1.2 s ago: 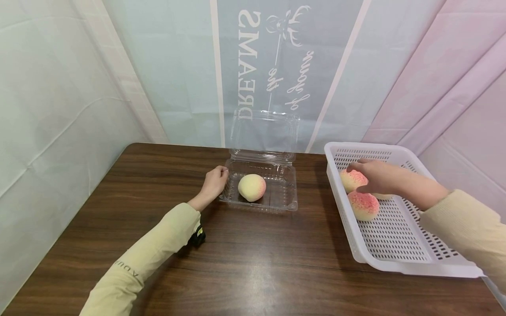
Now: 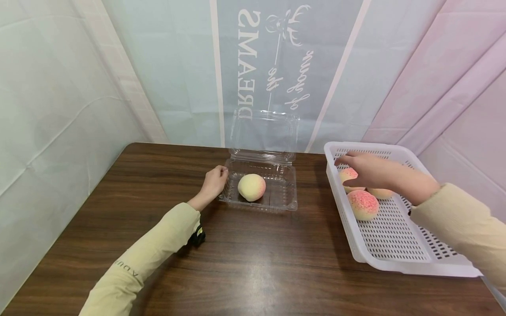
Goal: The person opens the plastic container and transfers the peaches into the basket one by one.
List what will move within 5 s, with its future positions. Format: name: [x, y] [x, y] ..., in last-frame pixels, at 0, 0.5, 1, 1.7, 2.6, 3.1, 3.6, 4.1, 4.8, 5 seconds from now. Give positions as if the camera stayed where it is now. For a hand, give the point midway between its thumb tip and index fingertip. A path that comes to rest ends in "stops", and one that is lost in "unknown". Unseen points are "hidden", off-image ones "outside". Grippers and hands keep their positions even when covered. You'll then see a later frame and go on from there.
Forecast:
right hand: [346, 176] [337, 177] [330, 176] [317, 174] [299, 173] [290, 174] [281, 179] [274, 182] [264, 186] [260, 186]

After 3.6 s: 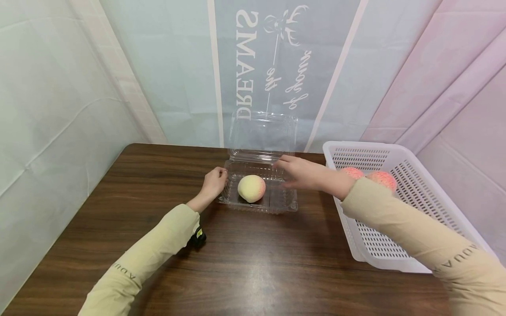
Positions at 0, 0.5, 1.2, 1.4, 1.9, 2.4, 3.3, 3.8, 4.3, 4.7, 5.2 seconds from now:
yellow and pink peach: [251, 189] [251, 189] [251, 189] [251, 189] [251, 189] [251, 189] [259, 192] [259, 192] [262, 188] [266, 186] [273, 185]
right hand: [281, 178] [274, 181] [264, 186] [260, 186] [257, 187] [251, 190] [258, 196] [258, 197] [262, 192] [266, 190] [271, 190]

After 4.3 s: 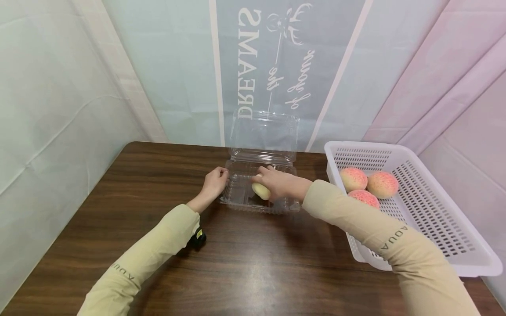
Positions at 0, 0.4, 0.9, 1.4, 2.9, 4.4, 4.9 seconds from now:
yellow and pink peach: [263, 188] [268, 186] [274, 185] [279, 183] [290, 177] [313, 170] [322, 169]
right hand: [263, 192] [267, 190] [272, 190] [278, 189] [291, 181] [315, 173] [327, 170]

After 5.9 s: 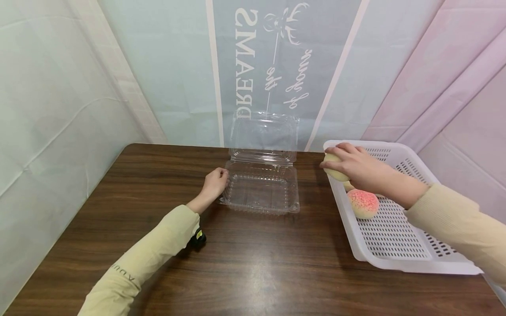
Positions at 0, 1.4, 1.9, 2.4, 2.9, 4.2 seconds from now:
yellow and pink peach: [338, 167] [369, 172] [379, 178] [387, 184] [394, 189] [393, 205]
right hand: [342, 172] [371, 177] [381, 181] [391, 189] [394, 193] [394, 206]

